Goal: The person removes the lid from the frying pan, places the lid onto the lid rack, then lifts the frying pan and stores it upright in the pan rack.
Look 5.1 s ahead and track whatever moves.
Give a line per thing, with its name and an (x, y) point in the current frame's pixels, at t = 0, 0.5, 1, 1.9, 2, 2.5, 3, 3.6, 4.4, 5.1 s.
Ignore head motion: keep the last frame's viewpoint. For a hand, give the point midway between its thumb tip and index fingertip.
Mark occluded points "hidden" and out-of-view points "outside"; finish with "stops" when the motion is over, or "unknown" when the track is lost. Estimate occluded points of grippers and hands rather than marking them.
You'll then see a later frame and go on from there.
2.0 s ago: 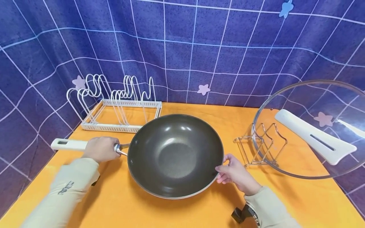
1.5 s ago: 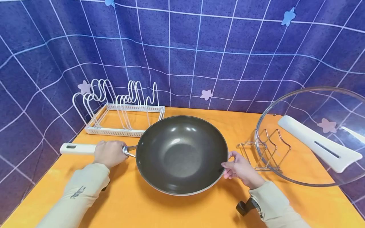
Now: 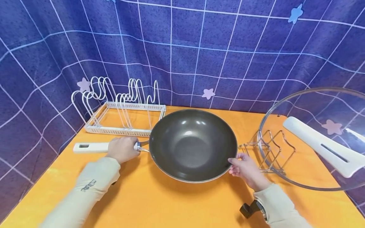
white frying pan with dark interior: (192, 146) (192, 146) (192, 144) (193, 136) (193, 135) (194, 127) (194, 125) (193, 126) (196, 121) (194, 121)
left hand: (131, 150) (120, 152) (116, 153) (121, 148) (122, 148) (126, 141) (128, 141) (120, 146) (126, 145) (136, 163)
right hand: (227, 159) (226, 162) (226, 156) (227, 145) (227, 144) (227, 135) (226, 132) (222, 138) (224, 132) (216, 137)

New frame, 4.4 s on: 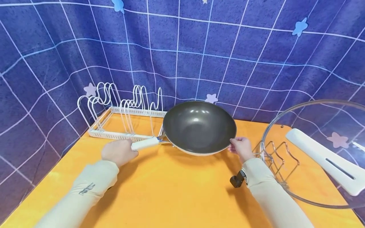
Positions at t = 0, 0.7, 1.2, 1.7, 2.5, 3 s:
left hand: (128, 151) (137, 168) (144, 178) (158, 184) (177, 169) (188, 167)
right hand: (227, 140) (218, 145) (215, 146) (178, 170) (169, 186) (162, 190)

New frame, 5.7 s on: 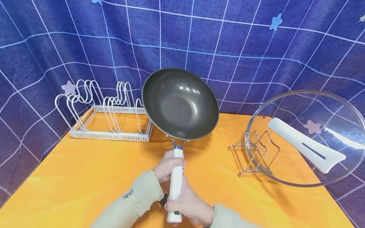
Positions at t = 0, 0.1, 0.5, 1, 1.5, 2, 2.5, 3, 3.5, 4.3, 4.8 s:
white frying pan with dark interior: (180, 108) (180, 106) (181, 102) (178, 100) (176, 94) (174, 91) (173, 91) (172, 89) (170, 84) (168, 75) (162, 74)
right hand: (165, 191) (164, 192) (162, 191) (161, 188) (161, 188) (161, 188) (159, 187) (158, 188) (160, 187) (161, 188) (157, 187)

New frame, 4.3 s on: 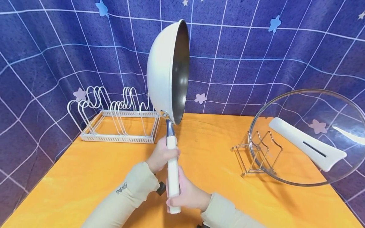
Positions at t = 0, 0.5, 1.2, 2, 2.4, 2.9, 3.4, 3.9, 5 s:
white frying pan with dark interior: (168, 79) (163, 78) (158, 66) (147, 64) (135, 64) (132, 67) (119, 65) (114, 70) (127, 68)
left hand: (175, 148) (171, 148) (168, 140) (157, 141) (151, 143) (143, 141) (134, 145) (131, 146) (138, 143)
right hand: (163, 186) (160, 185) (158, 179) (146, 180) (142, 182) (132, 181) (123, 186) (120, 189) (127, 183)

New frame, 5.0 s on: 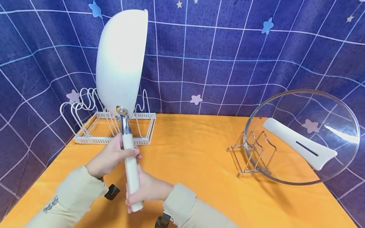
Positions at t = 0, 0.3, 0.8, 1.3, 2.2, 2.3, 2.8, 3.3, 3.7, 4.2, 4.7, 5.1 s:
white frying pan with dark interior: (120, 70) (125, 72) (128, 77) (128, 81) (133, 86) (133, 86) (135, 88) (133, 91) (133, 94) (133, 95) (132, 99) (134, 102)
left hand: (132, 145) (134, 146) (135, 146) (135, 147) (138, 148) (138, 148) (140, 150) (140, 152) (141, 153) (140, 154) (140, 157) (142, 158)
right hand: (121, 185) (122, 185) (122, 185) (121, 187) (124, 184) (124, 184) (126, 184) (128, 186) (129, 186) (129, 188) stops

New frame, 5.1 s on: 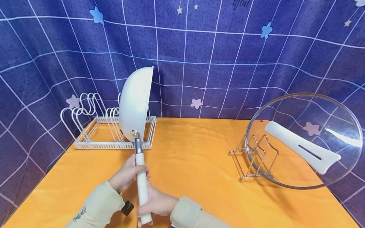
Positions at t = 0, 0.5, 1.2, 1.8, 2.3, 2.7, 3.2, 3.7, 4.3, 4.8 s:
right hand: (132, 196) (130, 198) (123, 197) (124, 197) (124, 198) (125, 199) (126, 201) (126, 204) (124, 205) unknown

